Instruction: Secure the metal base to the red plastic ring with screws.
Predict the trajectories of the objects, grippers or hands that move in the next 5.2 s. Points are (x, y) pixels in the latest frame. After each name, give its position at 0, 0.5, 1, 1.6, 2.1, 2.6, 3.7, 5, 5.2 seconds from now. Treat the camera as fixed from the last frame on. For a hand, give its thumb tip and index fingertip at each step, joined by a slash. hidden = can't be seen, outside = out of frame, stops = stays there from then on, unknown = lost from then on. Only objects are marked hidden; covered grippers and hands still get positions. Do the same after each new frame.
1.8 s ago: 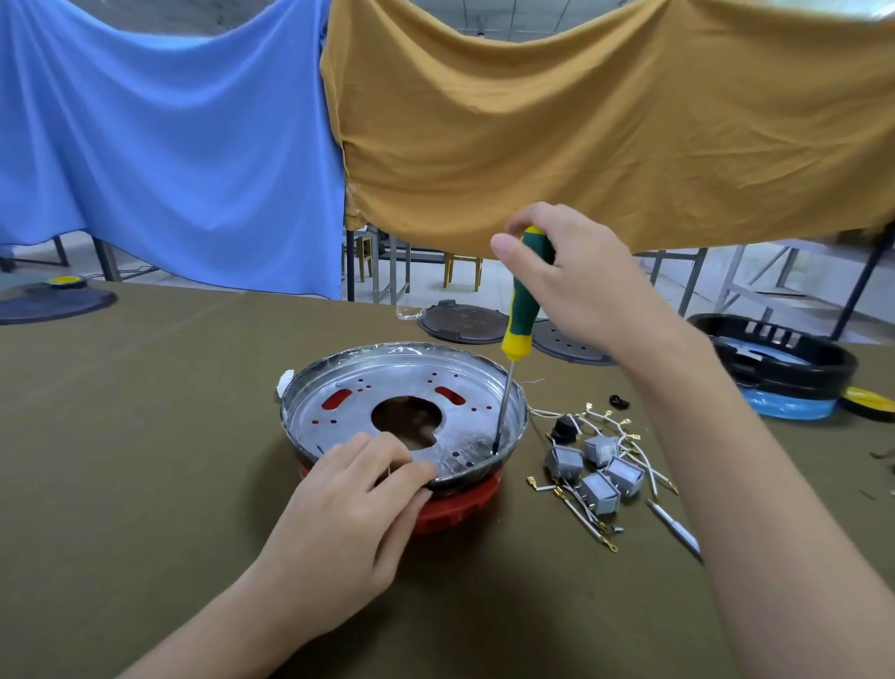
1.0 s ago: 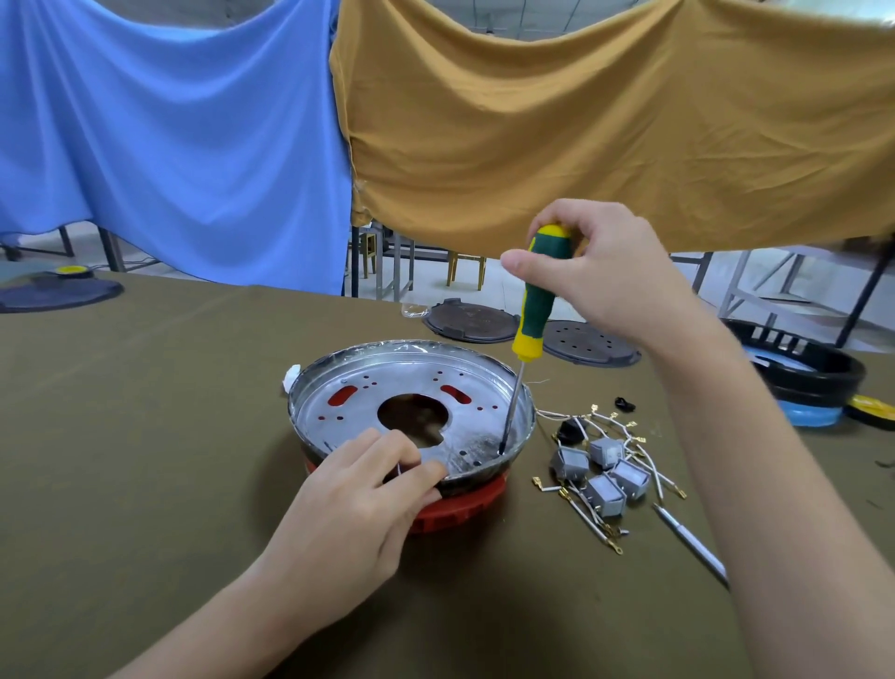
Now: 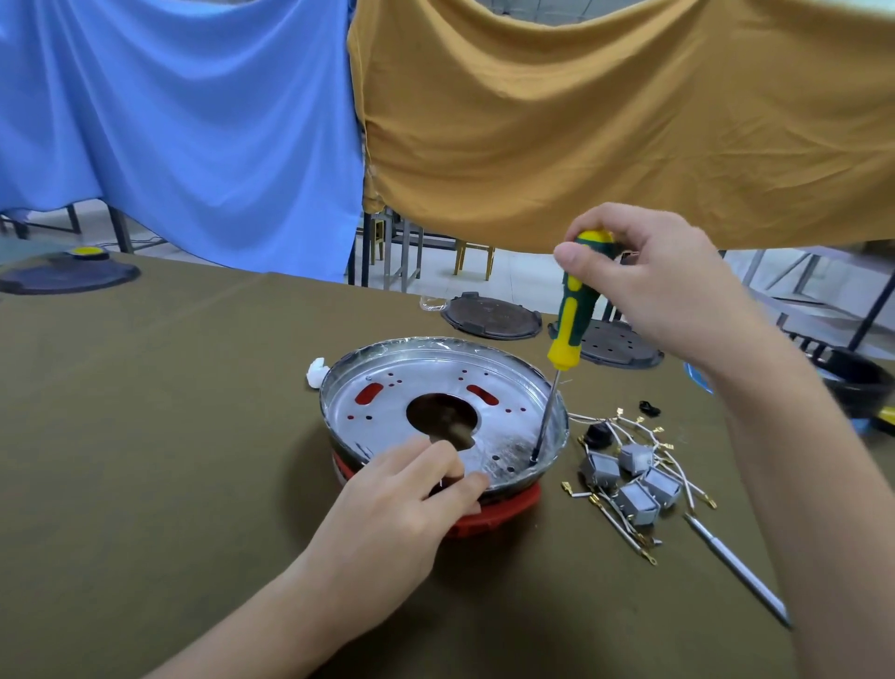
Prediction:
round metal base with red plastic ring: (443, 424) (444, 420) (436, 430) (439, 432) (440, 431) (440, 431) (434, 432) (437, 463) (414, 446)
green and yellow screwdriver: (568, 336) (594, 342) (593, 341) (584, 342) (580, 342) (577, 341) (645, 535) (656, 605) (656, 605)
left hand: (467, 488)/(472, 475) (465, 501)/(485, 482) (472, 505)/(481, 489) (480, 497)/(480, 480) (478, 500)/(481, 478) (483, 494)/(480, 477) (343, 436)/(324, 380) (334, 417)/(356, 374) (317, 413)/(343, 374)
right hand: (561, 239)/(564, 254) (578, 256)/(570, 268) (567, 266)/(561, 260) (559, 257)/(557, 256) (549, 247)/(573, 238) (548, 246)/(559, 255) (577, 510)/(602, 504) (646, 457)/(640, 467) (580, 497)/(578, 512)

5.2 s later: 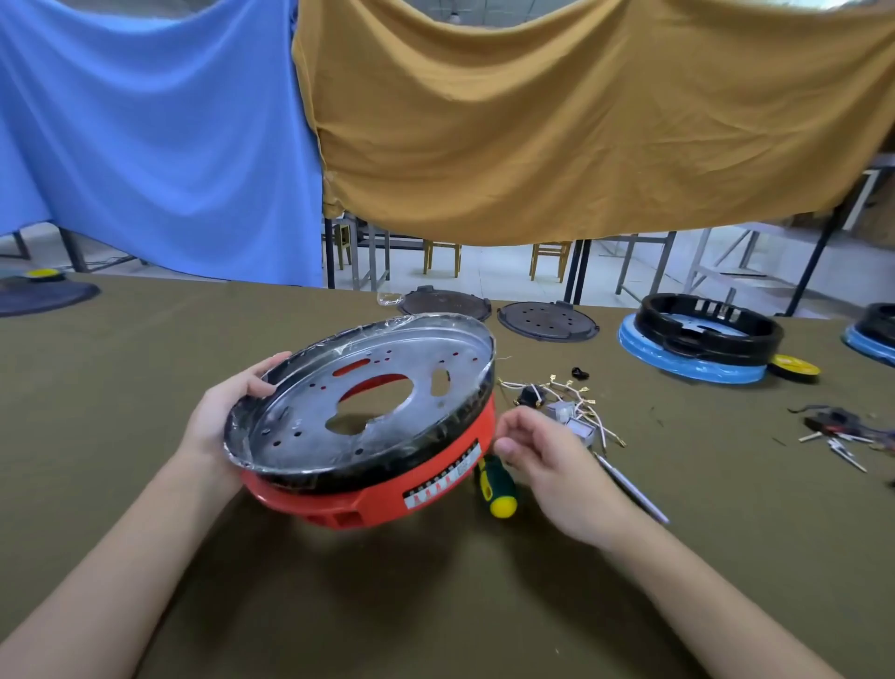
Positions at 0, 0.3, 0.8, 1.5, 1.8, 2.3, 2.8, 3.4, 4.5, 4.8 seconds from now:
round metal base with red plastic ring: (364, 417) (358, 446) (383, 469) (386, 445) (388, 450) (395, 460) (394, 461) (391, 461) (389, 462) (381, 455)
small metal screw: hidden hidden (510, 406) (476, 404) (475, 424) (482, 447) (489, 440) hidden hidden (498, 442)
left hand: (272, 393)/(296, 360) (271, 399)/(301, 366) (287, 423)/(339, 372) (278, 399)/(317, 346) (282, 407)/(323, 354) (284, 415)/(329, 362) (281, 426)/(331, 373) (282, 427)/(334, 374) (286, 428)/(328, 379) (281, 424)/(317, 395)
right hand: (499, 441)/(494, 450) (540, 412)/(538, 428) (525, 408)/(521, 407) (488, 403)/(485, 405) (482, 418)/(483, 421) (493, 443)/(490, 443) (494, 433)/(496, 430) (492, 439)/(496, 429) (482, 431)/(485, 421) (537, 436)/(539, 423)

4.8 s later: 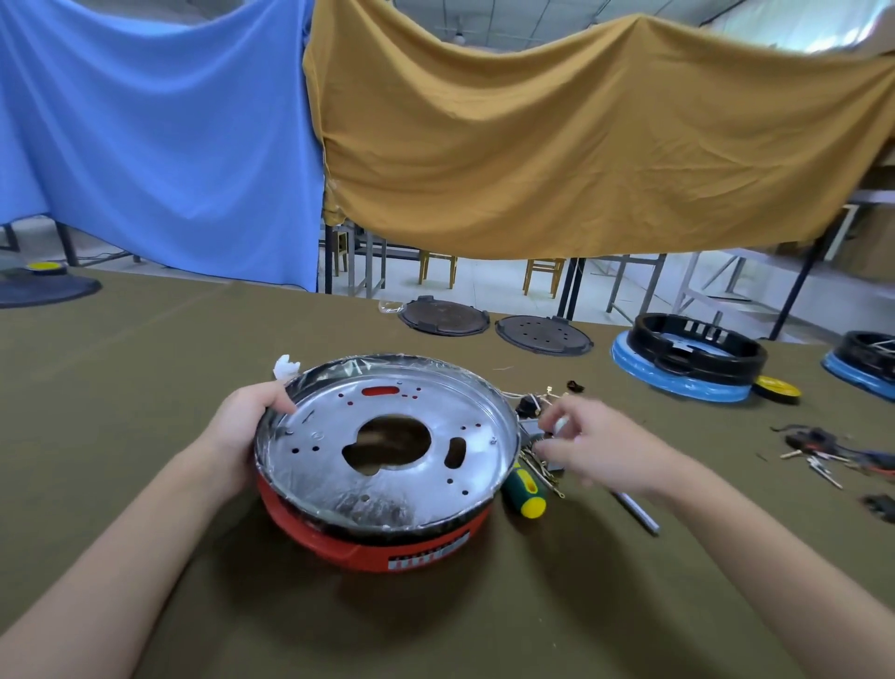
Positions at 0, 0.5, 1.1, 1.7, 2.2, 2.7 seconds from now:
green and yellow screwdriver: (522, 487) (576, 394) (574, 353) (574, 328) (565, 337) (557, 344)
small metal screw: (494, 441) (494, 441) (494, 441) (494, 441) (510, 448) (509, 451)
left hand: (293, 422)/(326, 396) (300, 414)/(337, 370) (309, 416)/(316, 414) (312, 415)/(323, 406) (309, 426)/(348, 391) (304, 423)/(324, 408)
right hand: (537, 442)/(538, 431) (594, 375)/(599, 374) (621, 309)/(614, 324) (589, 259)/(594, 272) (572, 267)/(578, 281) (562, 271)/(569, 282)

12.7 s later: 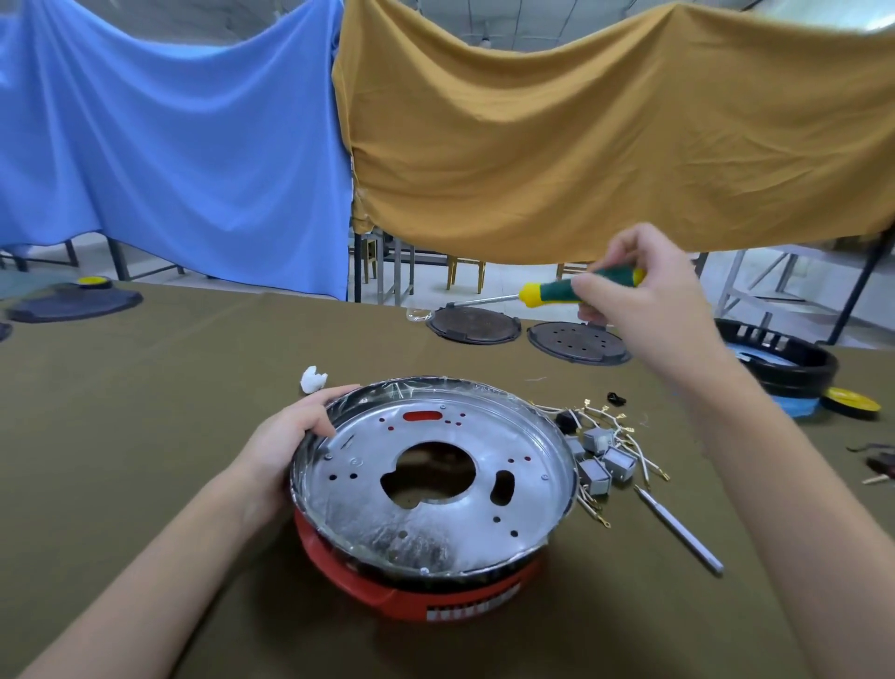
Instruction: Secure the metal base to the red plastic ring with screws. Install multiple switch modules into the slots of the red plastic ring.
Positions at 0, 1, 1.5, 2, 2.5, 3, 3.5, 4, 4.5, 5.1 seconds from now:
round metal base with red plastic ring: (432, 490) (417, 417) (443, 377) (432, 401) (419, 414) (389, 447) (387, 461) (385, 458) (401, 457) (401, 439)
green and yellow screwdriver: (547, 293) (559, 492) stops
grey switch module: (594, 477) hidden hidden hidden hidden hidden (591, 466) (560, 416) (565, 413) (552, 401)
left hand: (331, 457)/(372, 401) (312, 432)/(330, 380) (346, 398)/(334, 328) (328, 362)/(337, 343) (337, 415)/(332, 344) (298, 415)/(300, 370) (310, 405)/(326, 379) (493, 463)/(482, 428) (344, 502)/(343, 471) (457, 449)/(434, 454)
right hand: (580, 277)/(606, 266) (543, 385)/(514, 383) (541, 424)/(520, 390) (566, 378)/(528, 370) (495, 429)/(521, 375) (512, 435)/(499, 412) (577, 464)/(593, 468) (563, 403)/(539, 408) (560, 422)/(544, 389) (558, 400)/(532, 389)

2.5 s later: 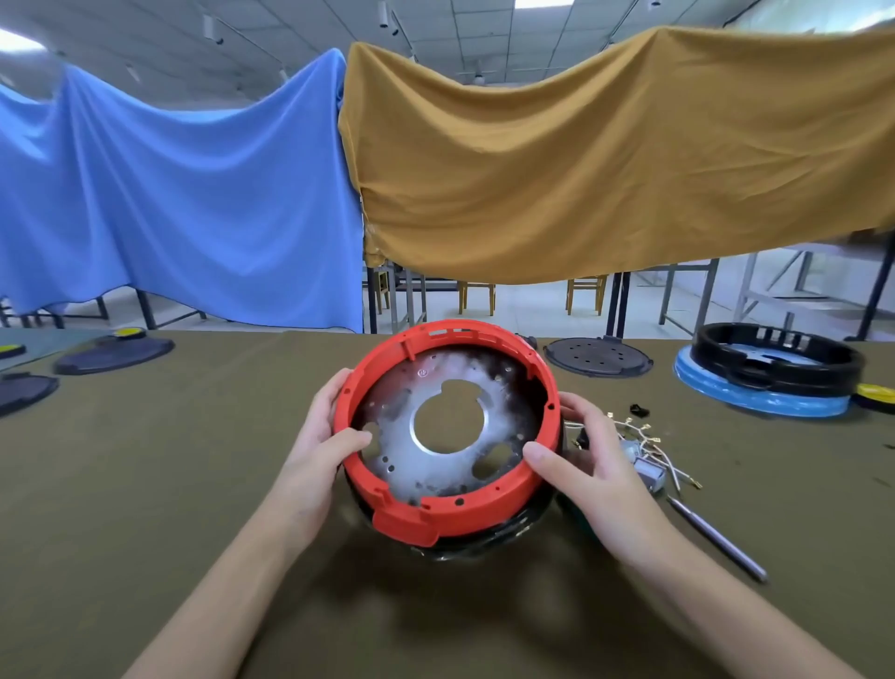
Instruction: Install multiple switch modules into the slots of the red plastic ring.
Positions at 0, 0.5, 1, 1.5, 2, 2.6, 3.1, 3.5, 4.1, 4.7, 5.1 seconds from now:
round metal base with red plastic ring: (447, 435) (419, 471) (418, 485) (417, 481) (433, 479) (432, 462) (431, 461) (430, 458) (426, 454) (437, 458) (436, 457)
grey switch module: hidden hidden (621, 477) (585, 429) (590, 424) (576, 415) (558, 435) (531, 451) (521, 458) (511, 470) (513, 470)
left hand: (369, 441)/(359, 374) (331, 445)/(329, 401) (342, 434)/(356, 408) (523, 480)/(509, 446) (381, 526)/(379, 496) (486, 468)/(465, 474) (480, 457)/(443, 484) (476, 448)/(448, 473) (465, 430)/(453, 450) (477, 438)/(464, 456) (472, 435)/(462, 450)
right hand: (523, 445)/(543, 392) (539, 451)/(525, 429) (607, 477)/(623, 480) (587, 416)/(564, 423) (586, 435)/(567, 403) (582, 413)/(555, 405) (559, 431)/(542, 415) (514, 463)/(521, 428) (524, 459)/(516, 436) (510, 476)/(507, 454) (508, 487)/(501, 440)

